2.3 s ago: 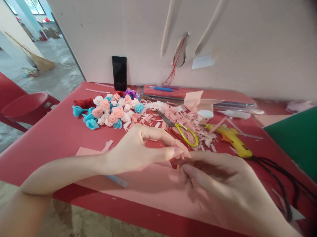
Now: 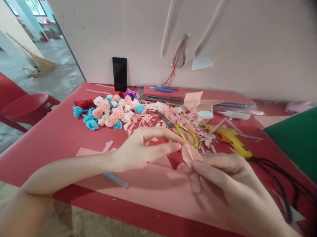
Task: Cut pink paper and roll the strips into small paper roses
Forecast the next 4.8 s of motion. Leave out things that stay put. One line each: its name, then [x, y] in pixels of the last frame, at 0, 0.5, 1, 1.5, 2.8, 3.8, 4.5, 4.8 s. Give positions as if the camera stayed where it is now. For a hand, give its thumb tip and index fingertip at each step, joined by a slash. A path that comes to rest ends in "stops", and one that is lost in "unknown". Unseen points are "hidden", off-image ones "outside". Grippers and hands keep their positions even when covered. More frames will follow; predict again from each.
thin stem with pink paper bud: [191, 157] [186, 165] [184, 159] [183, 162] [191, 162] [181, 159] [180, 161] [181, 162]
left hand: [180, 145]/[189, 148] [187, 165]/[191, 168] [185, 163]/[190, 168] [184, 166]/[181, 168] [184, 166]/[184, 165] [180, 157]/[177, 161] [178, 162]/[176, 154] [181, 162]/[177, 156]
right hand: [182, 162]/[192, 187] [183, 167]/[186, 185] [177, 171]/[176, 176] [181, 167]/[183, 189] [182, 164]/[199, 195] [181, 161]/[176, 177] [179, 164]/[175, 174] [182, 168]/[184, 187]

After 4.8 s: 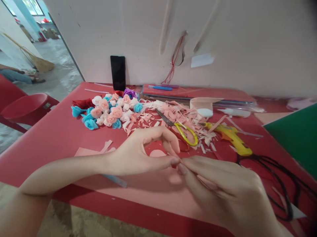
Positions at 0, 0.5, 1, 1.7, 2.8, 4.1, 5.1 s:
thin stem with pink paper bud: [179, 161] [183, 156] [180, 158] [179, 162] [178, 160] [177, 157] [173, 152]
left hand: [179, 160]/[175, 155] [180, 153]/[176, 143] [180, 163]/[182, 165] [183, 162]/[175, 167] [180, 156]/[167, 163] [179, 159]/[178, 161] [175, 149]/[167, 153]
right hand: [180, 167]/[182, 185] [184, 159]/[184, 183] [181, 163]/[187, 190] [183, 166]/[178, 180] [177, 167]/[173, 183] [176, 162]/[178, 186] [178, 157]/[176, 172]

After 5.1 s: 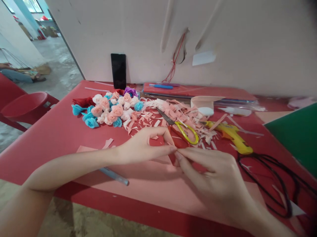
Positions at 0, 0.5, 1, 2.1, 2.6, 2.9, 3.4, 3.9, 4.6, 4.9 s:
thin stem with pink paper bud: [175, 150] [153, 165] [143, 173] [142, 173] [142, 171] [145, 169] [169, 161] [197, 153] [194, 156] [197, 160]
pink paper petal: hidden hidden [122, 160] [122, 160] [122, 160] [123, 153] [166, 155] [191, 151] stops
left hand: [176, 147]/[168, 151] [149, 140]/[150, 146] [123, 162]/[126, 153] [124, 153]/[127, 156] [125, 147]/[127, 148] [126, 148]/[127, 148] [166, 151]/[167, 151] [188, 147]/[194, 155] [195, 153]/[198, 159] [192, 151]/[198, 158]
right hand: [179, 155]/[178, 170] [154, 168]/[159, 185] [144, 174]/[146, 186] [141, 174]/[145, 187] [142, 174]/[146, 187] [145, 169]/[147, 183] [170, 164]/[163, 179] [195, 154]/[189, 175] [188, 159]/[182, 174] [198, 162]/[189, 167]

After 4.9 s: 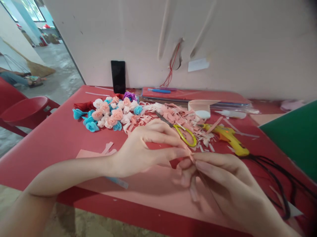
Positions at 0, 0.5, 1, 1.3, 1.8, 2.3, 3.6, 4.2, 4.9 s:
thin stem with pink paper bud: [193, 161] [190, 157] [200, 147] [192, 150] [193, 153] [191, 153] [187, 157] [184, 158] [188, 160]
left hand: [189, 153]/[194, 159] [186, 151]/[192, 157] [187, 147]/[193, 153] [186, 145]/[192, 153] [187, 152]/[202, 156] [187, 151]/[201, 154] [185, 152]/[189, 157] [183, 154]/[182, 160] [181, 152]/[185, 154]
right hand: [194, 163]/[186, 168] [194, 160]/[188, 164] [208, 149]/[200, 151] [199, 153]/[194, 159] [198, 153]/[194, 162] [193, 155]/[187, 160] [185, 158]/[188, 158] [180, 156]/[182, 157] [185, 159]/[188, 161]

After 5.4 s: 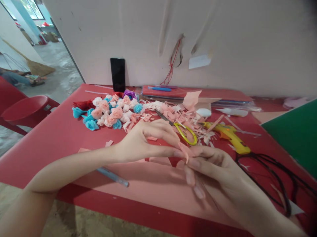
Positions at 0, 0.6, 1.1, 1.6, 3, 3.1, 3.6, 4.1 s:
thin stem with pink paper bud: [188, 160] [187, 159] [187, 161] [191, 165] [191, 167] [192, 168] [190, 171] [187, 174]
pink paper petal: [185, 152] [186, 154] [186, 155] [188, 159] [189, 161] [190, 162] [188, 167] [183, 172]
left hand: [185, 158]/[190, 160] [187, 161]/[179, 160] [187, 160]/[180, 159] [188, 161]/[185, 162] [179, 158]/[176, 163] [178, 155]/[175, 159] [182, 161]/[188, 169] [183, 165]/[181, 166]
right hand: [187, 161]/[190, 160] [182, 160]/[182, 167] [179, 167]/[179, 167] [180, 170]/[185, 172] [187, 172]/[186, 174] [191, 174]/[189, 176] [189, 177]/[187, 176] [184, 183]/[185, 178]

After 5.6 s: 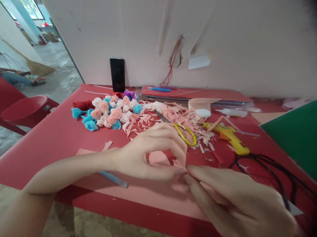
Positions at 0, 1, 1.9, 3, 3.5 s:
thin stem with pink paper bud: [186, 171] [184, 171] [184, 160] [185, 171] [182, 173]
pink paper petal: [180, 167] [179, 166] [180, 156] [180, 168] [178, 171]
left hand: [189, 172]/[181, 170] [187, 174]/[181, 173] [187, 163]/[178, 162] [188, 180]/[179, 172] [183, 170]/[172, 174]
right hand: [191, 171]/[181, 180] [189, 171]/[182, 193] [189, 161]/[180, 172] [186, 166]/[184, 183] [183, 171]/[183, 185]

